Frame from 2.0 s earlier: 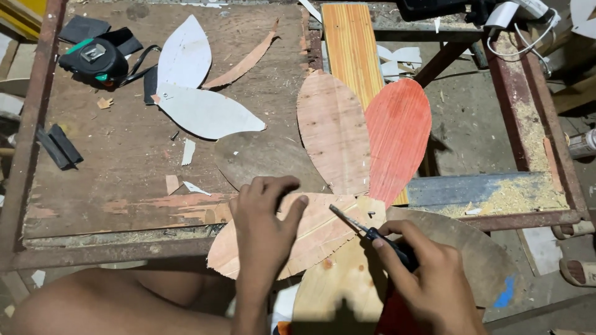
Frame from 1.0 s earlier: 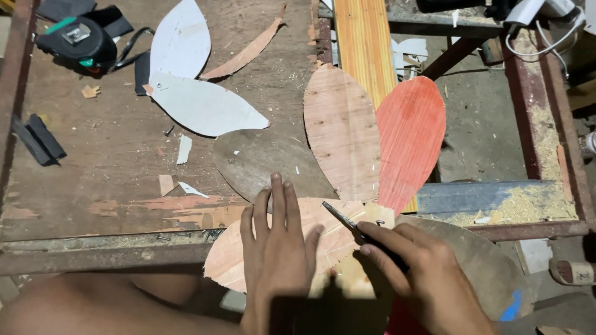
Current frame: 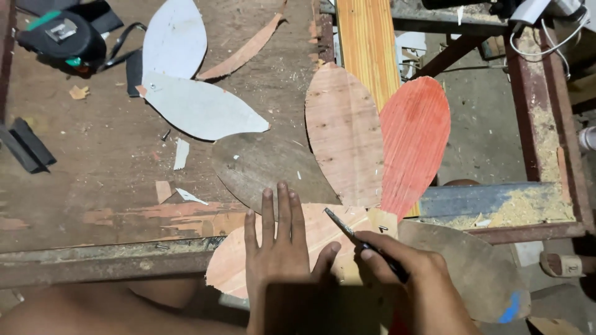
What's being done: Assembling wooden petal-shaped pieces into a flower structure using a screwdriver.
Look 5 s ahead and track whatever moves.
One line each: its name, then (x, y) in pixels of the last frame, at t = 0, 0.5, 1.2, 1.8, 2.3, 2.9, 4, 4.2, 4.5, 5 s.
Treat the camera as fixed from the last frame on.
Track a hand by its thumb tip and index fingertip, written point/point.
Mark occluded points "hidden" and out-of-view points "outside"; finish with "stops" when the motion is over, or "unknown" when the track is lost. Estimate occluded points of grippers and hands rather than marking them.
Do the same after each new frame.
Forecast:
black-handled screwdriver: (364, 245) (363, 245) (359, 251) (358, 250) (359, 246) (365, 241) (394, 232) (406, 238) (387, 237) (383, 237)
left hand: (339, 243)/(289, 194) (338, 249)/(287, 197) (339, 249)/(290, 196) (341, 250)/(290, 195) (341, 250)/(289, 193) (329, 202)/(301, 195) (302, 202)/(298, 193) (317, 208)/(308, 195) (318, 206)/(313, 199) (320, 214)/(310, 197)
right hand: (367, 261)/(359, 245) (373, 255)/(354, 243) (366, 263)/(352, 244) (366, 262)/(357, 240) (365, 259)/(360, 239) (369, 255)/(377, 251) (403, 249)/(407, 240) (421, 259)/(419, 239) (399, 260)/(382, 229) (416, 272)/(376, 231)

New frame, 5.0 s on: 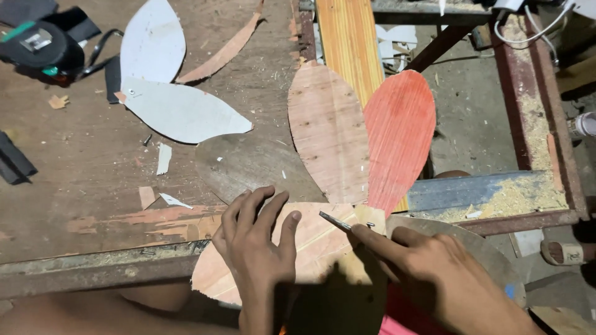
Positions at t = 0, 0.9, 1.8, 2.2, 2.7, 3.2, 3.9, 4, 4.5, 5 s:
black-handled screwdriver: (361, 235) (357, 244) (357, 242) (351, 245) (355, 269) (351, 248) (351, 250) (348, 249) (351, 253) (356, 244)
left hand: (296, 214)/(288, 198) (293, 217)/(286, 202) (296, 217)/(288, 203) (294, 216)/(289, 201) (294, 222)/(287, 206) (285, 221)/(283, 206) (267, 222)/(275, 196) (268, 224)/(276, 197) (271, 218)/(274, 196) (315, 205)/(284, 200)
right hand: (393, 270)/(353, 230) (365, 254)/(352, 243) (365, 273)/(354, 243) (367, 279)/(349, 248) (371, 294)/(349, 270) (358, 288)/(344, 250) (355, 258)/(344, 250) (352, 265)/(345, 250) (355, 269)/(349, 247) (359, 258)/(352, 246)

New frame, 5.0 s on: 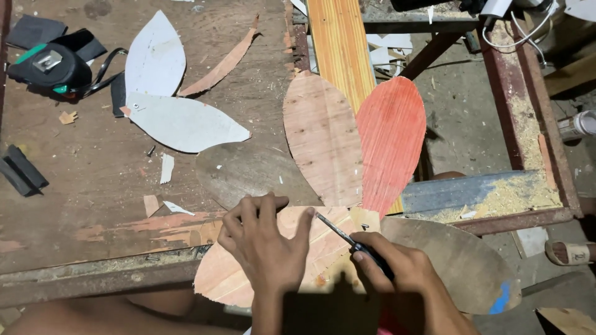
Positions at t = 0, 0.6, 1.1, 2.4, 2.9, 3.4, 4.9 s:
black-handled screwdriver: (359, 247) (356, 244) (361, 243) (354, 246) (357, 245) (357, 243) (370, 233)
left hand: (316, 210)/(286, 206) (319, 211)/(284, 208) (319, 210)/(287, 209) (310, 208)/(285, 209) (317, 216)/(287, 208) (314, 216)/(286, 207) (314, 228)/(315, 213)
right hand: (362, 260)/(355, 249) (360, 259)/(353, 243) (368, 252)/(357, 230) (358, 259)/(352, 242) (363, 257)/(355, 242) (362, 259)/(357, 233) (386, 257)/(373, 234)

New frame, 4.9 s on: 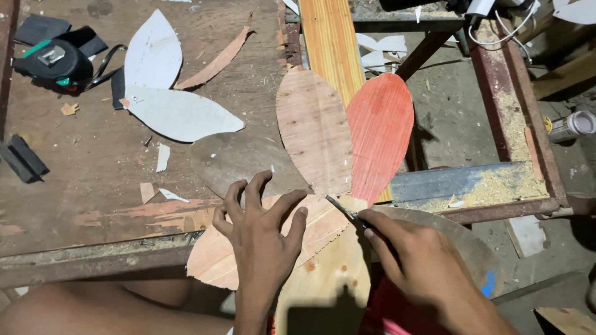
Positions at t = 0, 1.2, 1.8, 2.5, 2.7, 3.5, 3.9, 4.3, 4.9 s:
black-handled screwdriver: (359, 220) (344, 235) (342, 237) (342, 237) (351, 237) (339, 243) (345, 238) (344, 234) (338, 243)
left hand: (304, 213)/(305, 199) (296, 211)/(294, 197) (295, 211)/(292, 197) (298, 211)/(297, 197) (299, 212)/(297, 196) (297, 210)/(295, 194) (298, 212)/(295, 198) (292, 213)/(294, 197) (292, 213)/(295, 202)
right hand: (373, 242)/(361, 221) (353, 256)/(346, 230) (351, 265)/(344, 232) (349, 255)/(345, 232) (359, 244)/(345, 233) (341, 269)/(344, 234) (350, 262)/(343, 241) (355, 263)/(348, 234) (347, 247)/(335, 236)

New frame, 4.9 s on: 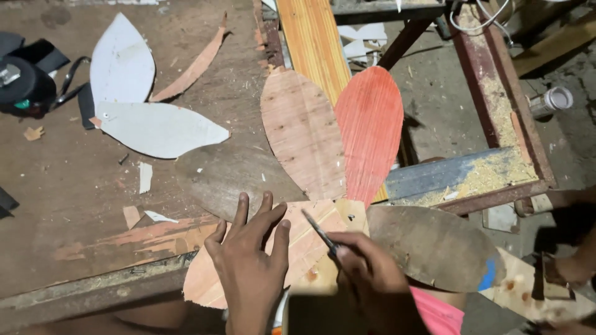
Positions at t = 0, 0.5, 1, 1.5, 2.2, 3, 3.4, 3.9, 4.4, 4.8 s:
black-handled screwdriver: (334, 249) (334, 232) (347, 235) (343, 236) (341, 229) (333, 237) (338, 238) (341, 234) stops
left hand: (284, 224)/(287, 211) (286, 222)/(285, 207) (285, 211)/(258, 183) (287, 222)/(261, 190) (296, 194)/(289, 183) (310, 198)/(310, 188) (310, 197)/(308, 188) (311, 196)/(311, 190) (311, 196)/(315, 189) (308, 204)/(313, 197)
right hand: (344, 253)/(330, 242) (345, 263)/(336, 234) (358, 244)/(341, 227) (352, 250)/(337, 229) (345, 241)/(342, 227) (344, 249)/(331, 263) (342, 257)/(342, 257) (342, 256)/(347, 255) (363, 238)/(357, 251) (367, 238)/(350, 250)

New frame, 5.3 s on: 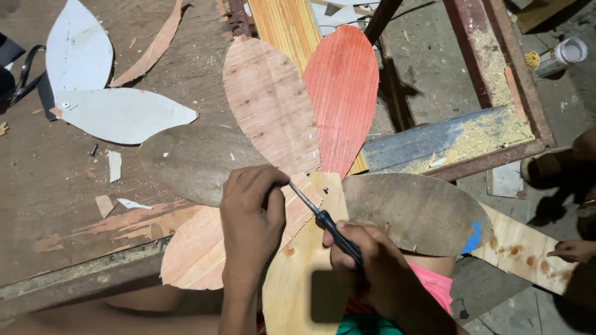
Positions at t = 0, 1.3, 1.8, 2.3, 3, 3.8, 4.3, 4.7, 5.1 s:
left hand: (276, 192)/(286, 182) (286, 172)/(282, 172) (288, 175)/(282, 180) (289, 174)/(283, 179) (286, 175)/(282, 179) (285, 179)/(281, 181) (284, 176)/(279, 177) (286, 175)/(282, 174) (289, 178)/(286, 172)
right hand: (347, 231)/(329, 244) (351, 218)/(336, 228) (343, 227)/(324, 238) (336, 230)/(319, 241) (330, 233)/(317, 246) (327, 241)/(327, 228) (334, 231)/(317, 241) (325, 246)/(320, 239) (345, 225)/(326, 242)

